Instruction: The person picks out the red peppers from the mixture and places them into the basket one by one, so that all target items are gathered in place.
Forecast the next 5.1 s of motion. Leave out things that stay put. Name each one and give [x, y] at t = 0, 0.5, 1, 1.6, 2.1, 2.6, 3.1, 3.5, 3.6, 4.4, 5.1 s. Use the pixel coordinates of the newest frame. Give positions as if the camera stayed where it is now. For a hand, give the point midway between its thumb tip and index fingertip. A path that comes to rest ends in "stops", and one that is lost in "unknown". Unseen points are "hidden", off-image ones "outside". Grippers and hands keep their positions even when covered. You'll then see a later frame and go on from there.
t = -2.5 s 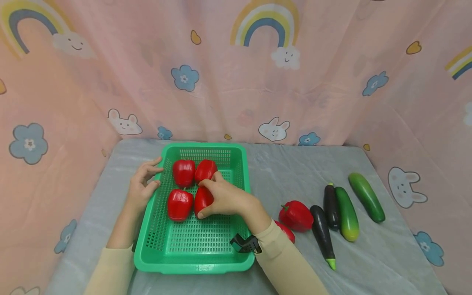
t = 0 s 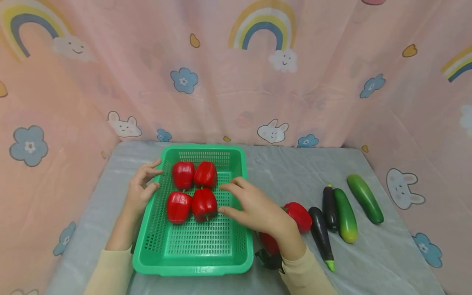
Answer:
red bell pepper: [296, 217] [296, 217] [296, 217] [296, 217] [296, 217] [296, 217] [294, 216] [296, 216] [297, 216] [297, 215] [296, 203]
right hand: [230, 199] [236, 200] [250, 202] [263, 202] [279, 204] [289, 207] [296, 210] [300, 214] [301, 215] [302, 214] [303, 202]

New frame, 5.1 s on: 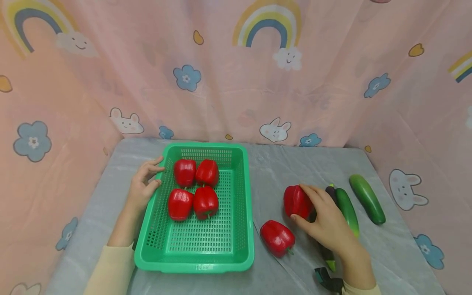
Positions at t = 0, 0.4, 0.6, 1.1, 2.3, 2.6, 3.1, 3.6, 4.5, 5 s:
red bell pepper: [298, 203] [284, 188] [276, 185] [261, 186] [231, 193] [224, 195] [214, 197] [209, 195] [186, 197] [174, 206]
right hand: [305, 202] [292, 188] [284, 184] [269, 186] [239, 192] [233, 194] [224, 197] [219, 195] [196, 194] [183, 206]

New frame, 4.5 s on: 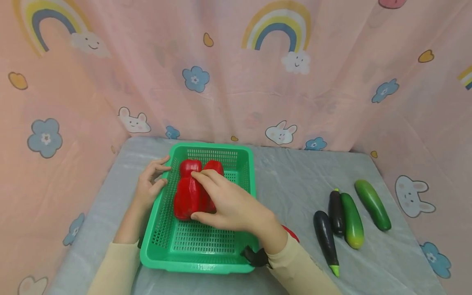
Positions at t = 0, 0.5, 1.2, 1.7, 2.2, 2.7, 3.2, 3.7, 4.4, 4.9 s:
red bell pepper: [192, 197] [181, 206] [180, 218] [180, 226] [178, 232] [179, 234] [180, 236] stops
right hand: [202, 195] [189, 205] [185, 216] [186, 223] [185, 229] [185, 231] [187, 231] [189, 230] [187, 226] [189, 222]

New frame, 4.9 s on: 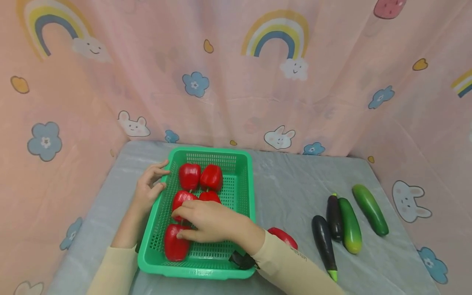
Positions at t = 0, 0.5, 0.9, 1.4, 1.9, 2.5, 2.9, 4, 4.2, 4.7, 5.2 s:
right hand: [187, 226] [188, 224] [189, 224] [196, 226] [204, 227] [210, 232] [212, 233] [234, 230] [238, 229] [249, 227] [262, 227]

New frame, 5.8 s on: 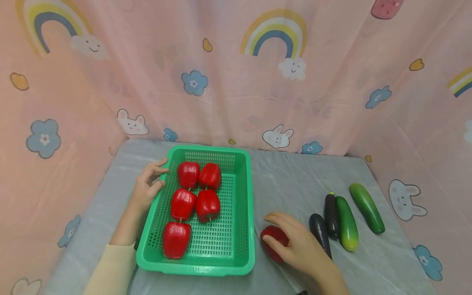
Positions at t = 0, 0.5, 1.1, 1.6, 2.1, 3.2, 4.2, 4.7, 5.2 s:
red bell pepper: [277, 243] [277, 242] [279, 242] [282, 247] [283, 251] [281, 243] [281, 228] [279, 218] [271, 215]
right hand: [273, 229] [278, 232] [280, 236] [285, 240] [286, 250] [283, 241] [283, 232] [283, 224] [274, 220]

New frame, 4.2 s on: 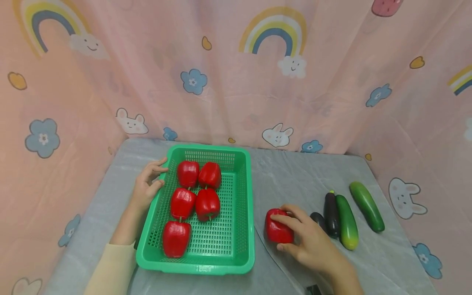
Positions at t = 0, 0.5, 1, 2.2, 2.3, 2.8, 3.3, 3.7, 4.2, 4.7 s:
red bell pepper: [280, 227] [279, 216] [270, 212] [232, 211] [228, 213] [216, 222] [208, 228] [204, 234] [202, 237] [202, 238]
right hand: [282, 231] [283, 223] [274, 219] [235, 217] [231, 218] [219, 225] [211, 230] [207, 236] [206, 239] [206, 240]

